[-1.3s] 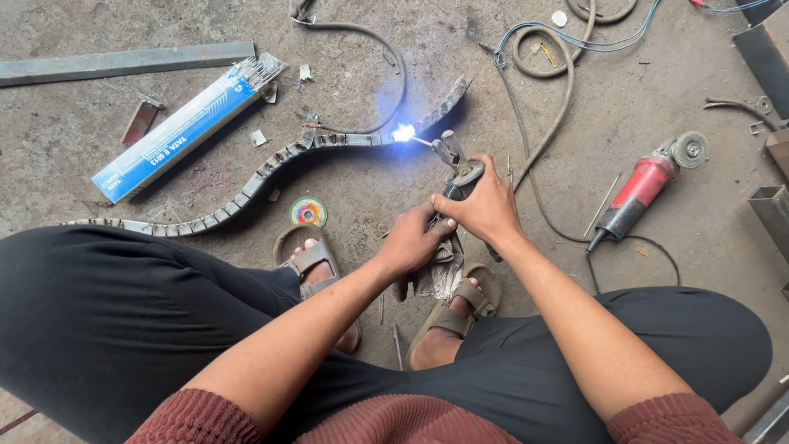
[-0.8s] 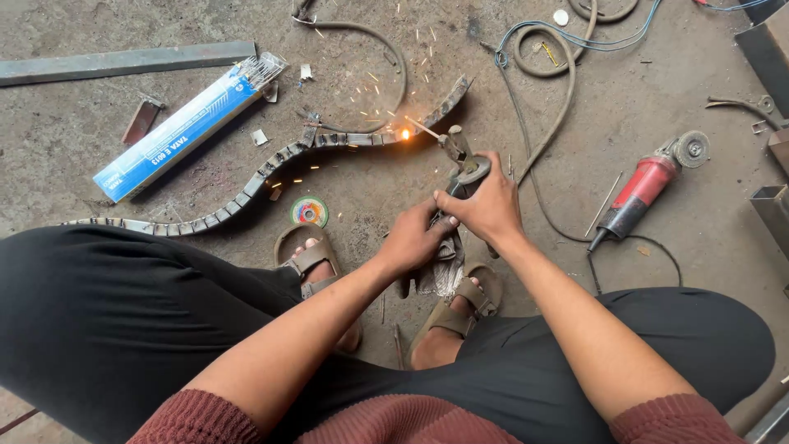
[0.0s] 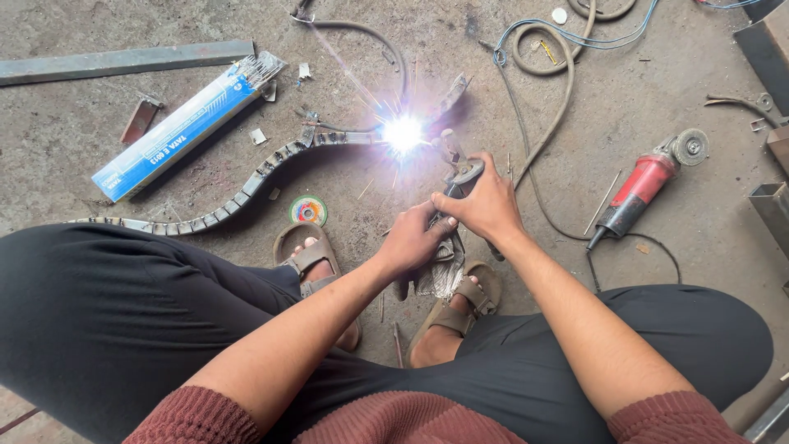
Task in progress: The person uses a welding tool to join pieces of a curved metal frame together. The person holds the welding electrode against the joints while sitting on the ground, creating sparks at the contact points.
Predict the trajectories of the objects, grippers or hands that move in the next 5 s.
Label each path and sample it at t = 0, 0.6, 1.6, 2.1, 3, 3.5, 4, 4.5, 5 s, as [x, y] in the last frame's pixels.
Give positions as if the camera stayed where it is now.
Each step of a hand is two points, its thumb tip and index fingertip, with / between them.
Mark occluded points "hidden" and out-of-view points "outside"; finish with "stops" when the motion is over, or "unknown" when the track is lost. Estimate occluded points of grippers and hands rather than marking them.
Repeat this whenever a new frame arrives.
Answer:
welding electrode holder with rod: [464, 173] [463, 171] [463, 156] [451, 162] stops
left hand: [453, 223]/[447, 208] [453, 223]/[447, 208] [451, 205]/[441, 183] [450, 215]/[438, 197] [447, 217]/[438, 202] [447, 219]/[439, 199] [448, 219]/[437, 195] [447, 218]/[438, 203] [449, 218]/[440, 196]
right hand: [436, 200]/[473, 159] [437, 198]/[475, 157] [435, 179]/[476, 141] [427, 189]/[460, 147] stops

